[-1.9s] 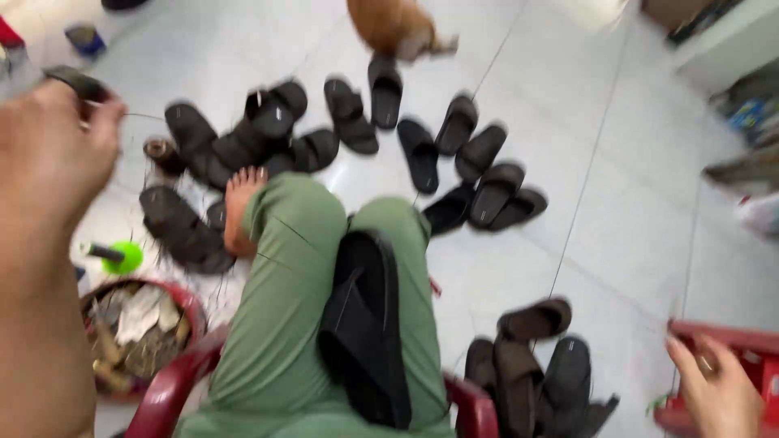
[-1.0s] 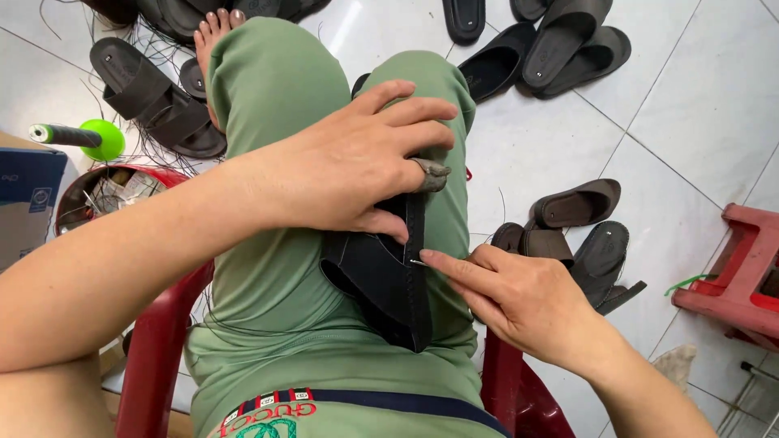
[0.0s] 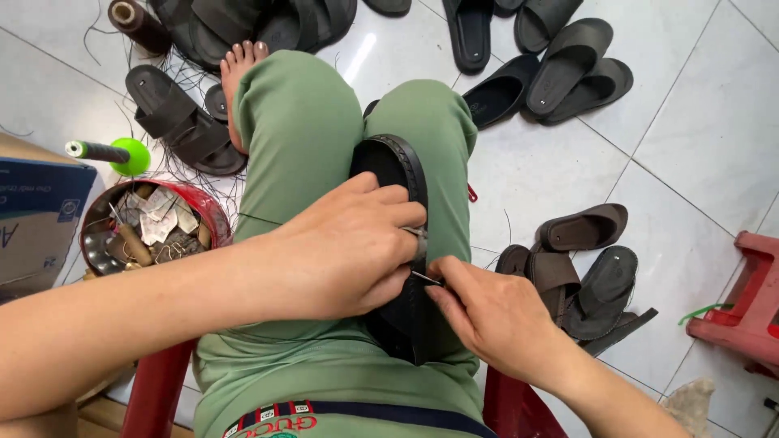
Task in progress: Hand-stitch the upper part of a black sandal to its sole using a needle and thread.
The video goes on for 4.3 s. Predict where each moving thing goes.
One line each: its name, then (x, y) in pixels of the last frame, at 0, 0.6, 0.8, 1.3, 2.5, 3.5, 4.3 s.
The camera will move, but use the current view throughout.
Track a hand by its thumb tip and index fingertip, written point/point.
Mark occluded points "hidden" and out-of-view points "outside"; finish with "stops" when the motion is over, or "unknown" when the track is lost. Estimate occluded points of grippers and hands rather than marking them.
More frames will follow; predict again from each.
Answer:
black thong sandal: (396, 249) (393, 249) (390, 251) (391, 245) (380, 236) stops
wooden-handled stitching awl: (438, 283) (439, 289) (435, 290) (444, 304) (604, 266) (490, 262) (425, 268)
black sewing thread: (262, 219) (257, 245) (260, 246) (254, 245) (297, 214) (258, 330) (258, 333)
left hand: (404, 275)/(377, 274) (385, 264)/(390, 252) (384, 273)/(395, 255) (385, 274)/(387, 259) (395, 324)/(395, 310) (305, 43)/(317, 53) (381, 195)/(386, 145)
right hand: (434, 292)/(439, 283) (426, 296)/(437, 259) (423, 295)/(427, 257) (447, 308)/(435, 289) (609, 262)/(617, 271) (450, 281)/(446, 279) (457, 288)/(424, 257)

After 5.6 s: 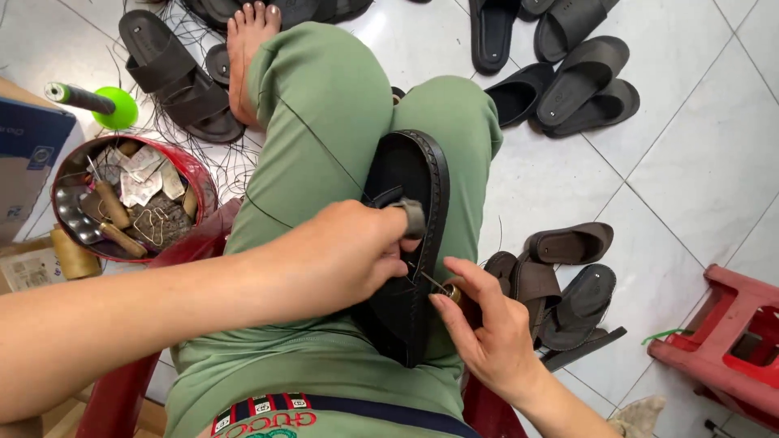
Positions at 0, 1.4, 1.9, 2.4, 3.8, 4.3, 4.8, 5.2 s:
black thong sandal: (404, 253) (398, 248) (398, 248) (398, 248) (389, 287) (400, 266) (399, 251) (399, 251)
wooden-handled stitching awl: (450, 292) (504, 288) (526, 286) (492, 278) (451, 286) (456, 287) (489, 298) (517, 307)
black sewing thread: (319, 146) (323, 134) (454, 281) (254, 324) (240, 319) (322, 149) (315, 149) (236, 328)
left hand: (401, 267)/(403, 249) (424, 241)/(440, 230) (348, 333)/(282, 317) (413, 20)/(419, 40) (421, 260)/(416, 226) (405, 261)/(411, 260) (328, 237)/(343, 249) (374, 124)/(400, 99)
right hand: (439, 300)/(453, 260) (460, 299)/(460, 286) (479, 319)/(482, 258) (452, 286)/(443, 278) (440, 296)/(444, 278) (443, 296)/(456, 259) (483, 298)/(464, 259) (483, 327)/(471, 261)

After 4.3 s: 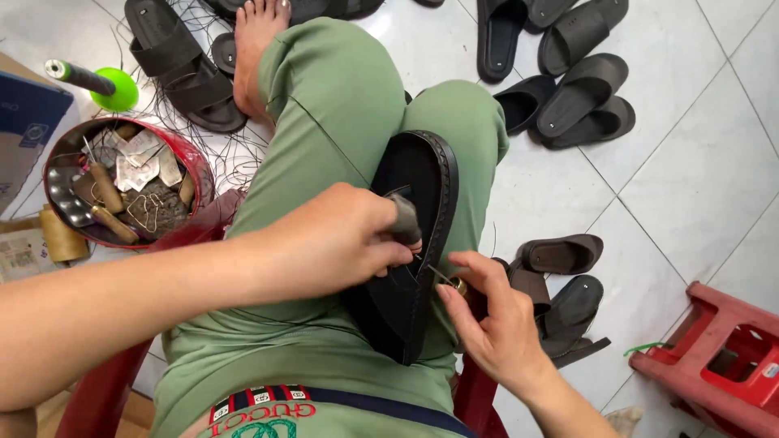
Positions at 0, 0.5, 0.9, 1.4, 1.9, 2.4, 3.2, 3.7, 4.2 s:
black thong sandal: (402, 262) (400, 247) (400, 247) (400, 247) (400, 247) (400, 247) (400, 247) (389, 250) (404, 237)
wooden-handled stitching awl: (456, 285) (489, 297) (516, 307) (493, 285) (524, 271) (504, 264) (445, 262) (439, 263) (466, 275)
black sewing thread: (331, 140) (325, 138) (236, 315) (345, 106) (461, 268) (256, 313) (255, 319) (249, 320) (284, 190)
left hand: (409, 256)/(414, 255) (333, 228)/(347, 241) (386, 117)/(414, 93) (419, 231)/(412, 229) (365, 331)/(312, 308) (424, 10)/(399, 31) (420, 205)/(447, 151) (429, 238)/(436, 175) (425, 307)/(422, 302)
right hand: (443, 293)/(458, 257) (483, 297)/(467, 257) (481, 326)/(472, 260) (444, 290)/(450, 283) (483, 301)/(482, 250) (462, 275)/(455, 272) (476, 292)/(449, 255) (442, 280)/(448, 274) (452, 282)/(454, 260)

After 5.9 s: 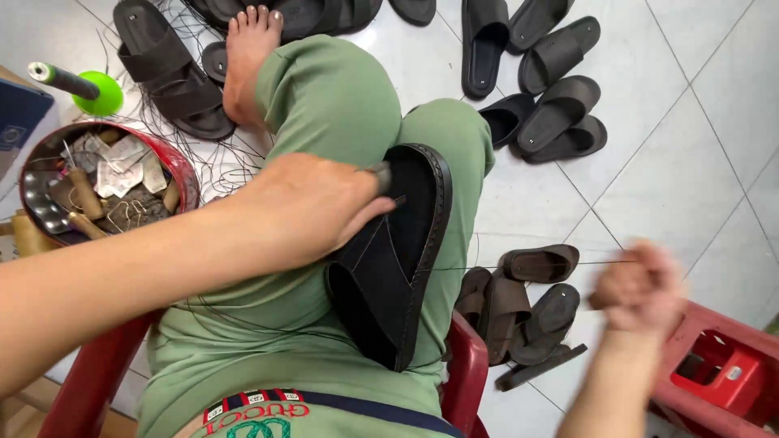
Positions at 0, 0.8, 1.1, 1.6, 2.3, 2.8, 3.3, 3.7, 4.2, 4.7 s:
black thong sandal: (392, 255) (392, 255) (392, 255) (392, 255) (384, 272) (395, 266) (395, 257) stops
wooden-handled stitching awl: (605, 296) (485, 258) (556, 207) (439, 259) (450, 266) (449, 271) (471, 273) (490, 275) (653, 295) (620, 299)
black sewing thread: (469, 268) (253, 316) (326, 141) (251, 324) (311, 128) (320, 142) (253, 327) stops
left hand: (393, 211)/(349, 210) (427, 41)/(426, 49) (456, 205)/(448, 215) (376, 153)/(375, 121) (419, 224)/(398, 233) (406, 264)/(417, 240) (367, 221)/(378, 226) (362, 200)/(334, 224) (376, 223)/(326, 217) (378, 214)/(343, 197)
right hand: (636, 251)/(639, 261) (448, 266)/(442, 265) (531, 216)/(531, 192) (467, 288)/(444, 251) (443, 280)/(448, 259) (441, 279)/(449, 241) (495, 299)/(488, 304) (444, 264)/(438, 250) (677, 264)/(663, 276) (635, 282)/(620, 306)

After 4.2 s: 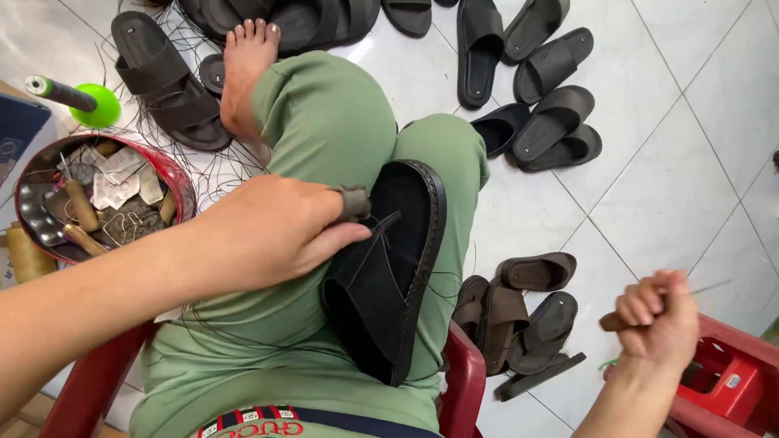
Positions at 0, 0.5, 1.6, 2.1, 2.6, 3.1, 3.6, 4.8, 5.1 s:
wooden-handled stitching awl: (645, 309) (612, 314) (473, 293) (532, 277) (436, 263) (433, 267) (449, 274) (491, 297) (502, 303)
black sewing thread: (250, 341) (244, 345) (238, 339) (246, 338) (242, 340) (238, 341) (265, 200) (248, 336) (245, 348)
left hand: (368, 238)/(318, 233) (370, 229)/(335, 212) (395, 292)/(397, 305) (405, 36)/(372, 74) unknown
right hand: (668, 278)/(655, 290) (626, 296)/(612, 321) (442, 322)/(444, 280) (484, 281)/(483, 279) (467, 294)/(445, 260) (462, 291)/(438, 258) (446, 284)/(448, 262) (468, 294)/(456, 270) (475, 325)/(459, 276)

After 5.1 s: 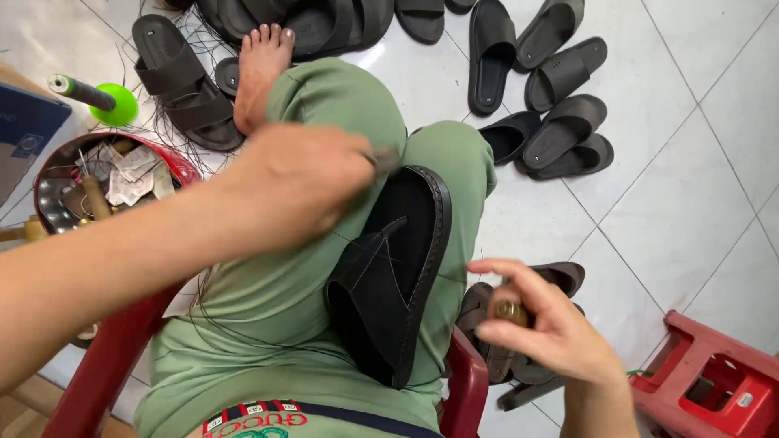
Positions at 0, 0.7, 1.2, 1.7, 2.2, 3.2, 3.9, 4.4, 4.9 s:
black thong sandal: (391, 275) (391, 275) (391, 275) (391, 275) (391, 275) (387, 274) (404, 284) (406, 280) (401, 290)
wooden-handled stitching awl: (506, 310) (493, 280) (492, 279) (491, 278) (539, 278) (441, 262) (458, 274) stops
black sewing thread: (250, 344) (247, 344) (258, 332) (242, 345) (245, 346) (251, 335) (295, 177) (303, 181) (304, 192)
left hand: (342, 202)/(367, 192) (369, 219)/(331, 215) (362, 232)/(328, 228) (453, 158)/(481, 167) (382, 30)/(315, 43) (428, 242)/(426, 186) (404, 273)/(383, 272) (410, 285)/(396, 286) (412, 276)/(415, 258)
right hand: (478, 332)/(463, 282) (442, 271)/(433, 251) (682, 274)/(679, 288) (451, 284)/(451, 288) (493, 285)/(487, 282) (473, 294)/(447, 253) (454, 286)/(454, 265) (454, 285)/(452, 263) (459, 288)/(452, 247)

